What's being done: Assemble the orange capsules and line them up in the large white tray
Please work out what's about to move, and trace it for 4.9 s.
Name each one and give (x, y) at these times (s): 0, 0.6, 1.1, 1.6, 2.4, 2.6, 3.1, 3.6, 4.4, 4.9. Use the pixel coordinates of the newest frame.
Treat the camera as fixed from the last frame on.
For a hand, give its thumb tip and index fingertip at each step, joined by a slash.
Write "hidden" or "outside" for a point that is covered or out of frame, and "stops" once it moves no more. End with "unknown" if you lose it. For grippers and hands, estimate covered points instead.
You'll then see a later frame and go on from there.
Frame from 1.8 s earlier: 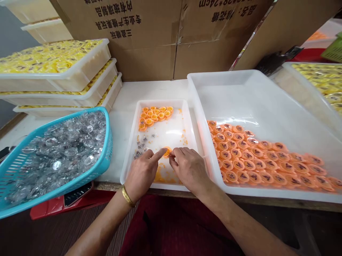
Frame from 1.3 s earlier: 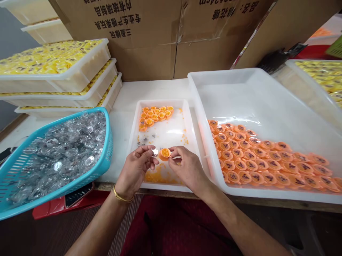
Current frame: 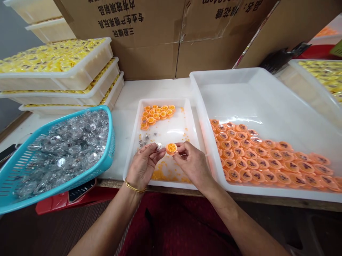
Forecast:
orange capsule cup: (172, 149) (171, 148) (173, 148) (172, 149) (174, 148) (175, 150) (176, 147) (194, 154) hidden hidden
clear printed capsule lid: (159, 146) (163, 145) (172, 148) (172, 149) (174, 148) (175, 147) (176, 147) (196, 153) hidden hidden
left hand: (157, 144)/(155, 146) (161, 143)/(160, 139) (172, 147)/(167, 145) (173, 144)/(167, 149) (173, 144)/(174, 145) (175, 146)/(177, 145) (179, 148)/(179, 150) (188, 159)/(181, 156) (175, 154)/(173, 155) (180, 156)/(176, 157)
right hand: (175, 153)/(177, 154) (176, 153)/(177, 154) (177, 153)/(178, 154) (178, 153)/(178, 155) (174, 150)/(175, 140) (178, 147)/(176, 141) (182, 143)/(181, 137) (201, 144)/(193, 140) (295, 141)/(298, 139) (300, 143)/(294, 143)

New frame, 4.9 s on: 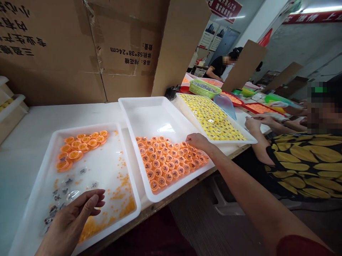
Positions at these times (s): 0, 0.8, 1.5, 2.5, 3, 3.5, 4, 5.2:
left hand: (100, 194)/(104, 193) (99, 197)/(103, 194) (99, 198)/(103, 195) (99, 200)/(103, 195) (98, 195)/(105, 194) (72, 204)/(82, 203) (59, 194)/(71, 192) (70, 163)/(75, 166)
right hand: (188, 142)/(187, 142) (191, 143)/(191, 143) (190, 144)/(188, 143) (190, 147)/(189, 145) (183, 144)/(179, 141) (82, 156)/(81, 154) (79, 153)/(79, 152) (101, 165)/(101, 167)

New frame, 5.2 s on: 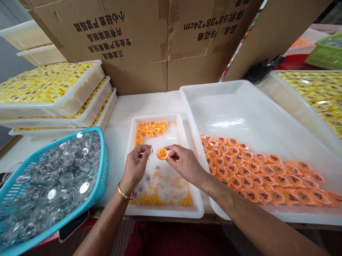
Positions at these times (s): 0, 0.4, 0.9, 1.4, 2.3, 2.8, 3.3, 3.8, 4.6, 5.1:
orange capsule cup: (162, 154) (165, 154) (163, 156) (164, 155) (163, 156) (164, 154) (164, 155) (166, 154) (180, 157) hidden
clear printed capsule lid: (150, 150) (152, 152) (155, 156) (152, 152) (155, 155) (153, 156) (160, 155) (166, 153) (181, 157) hidden
left hand: (148, 148)/(150, 152) (161, 167)/(165, 169) (151, 154)/(152, 158) (151, 152)/(151, 153) (155, 155)/(154, 153) (151, 157)/(152, 156) (158, 152)/(157, 154) (165, 150)/(161, 155) (171, 157)/(172, 158) (166, 166)/(164, 162)
right hand: (170, 157)/(171, 160) (171, 157)/(171, 159) (170, 160)/(172, 161) (171, 159)/(171, 160) (170, 159)/(170, 161) (170, 158)/(171, 159) (170, 159)/(172, 160) (167, 157)/(169, 150) (185, 152)/(181, 144) (293, 152)/(281, 150)

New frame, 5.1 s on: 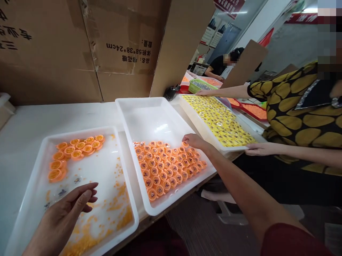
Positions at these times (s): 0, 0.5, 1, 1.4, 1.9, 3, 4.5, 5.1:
orange capsule cup: hidden hidden hidden hidden (87, 184) (99, 179) (99, 170) (90, 184)
left hand: (90, 192)/(93, 186) (70, 189)/(79, 183) (41, 199)/(45, 202) (36, 198)/(46, 198) (79, 178)/(84, 180) (82, 195)/(85, 198) (114, 198)/(117, 201) (78, 185)/(85, 179)
right hand: (187, 143)/(183, 143) (179, 136)/(174, 135) (51, 182)/(55, 171) (53, 176)/(52, 168) (77, 190)/(71, 176) (97, 186)/(97, 176) (95, 177)/(102, 166) (87, 189)/(90, 181)

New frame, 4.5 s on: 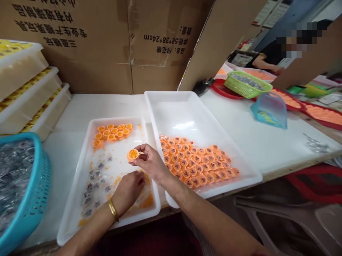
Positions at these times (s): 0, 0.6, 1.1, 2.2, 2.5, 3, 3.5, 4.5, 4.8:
orange capsule cup: (133, 154) (125, 164) (125, 164) (126, 167) (126, 167) (127, 165) (127, 165) (128, 159) (137, 170)
clear printed capsule lid: hidden (117, 166) (117, 168) (116, 169) (118, 169) (124, 165) (126, 165) (128, 157) (138, 169)
left hand: (140, 181)/(143, 184) (117, 163)/(121, 159) (120, 169)/(123, 160) (114, 168)/(113, 157) (118, 171)/(119, 167) (122, 165)/(125, 162) (125, 163)/(127, 161) (127, 164)/(125, 157) (135, 168)/(129, 157)
right hand: (131, 159)/(135, 151) (124, 167)/(125, 161) (124, 169)/(123, 162) (125, 167)/(124, 165) (125, 167)/(124, 165) (129, 166)/(123, 163) (129, 164)/(125, 163) (127, 163)/(126, 153) (138, 165)/(135, 156)

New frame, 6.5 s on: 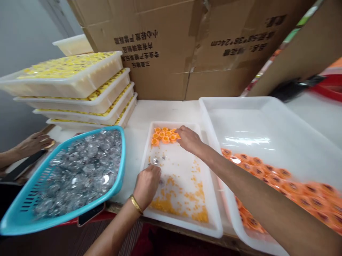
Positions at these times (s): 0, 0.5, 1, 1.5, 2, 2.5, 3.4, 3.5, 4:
orange capsule cup: (178, 137) (180, 151) (182, 169) (193, 169) (195, 167) (190, 178) (188, 175) stops
left hand: (160, 172)/(162, 176) (166, 174)/(162, 180) (159, 171)/(166, 168) (200, 217)/(203, 196) (188, 208)/(192, 213) (184, 173)/(189, 178) (174, 200)/(178, 204) (174, 190)/(177, 194) (178, 172)/(188, 172)

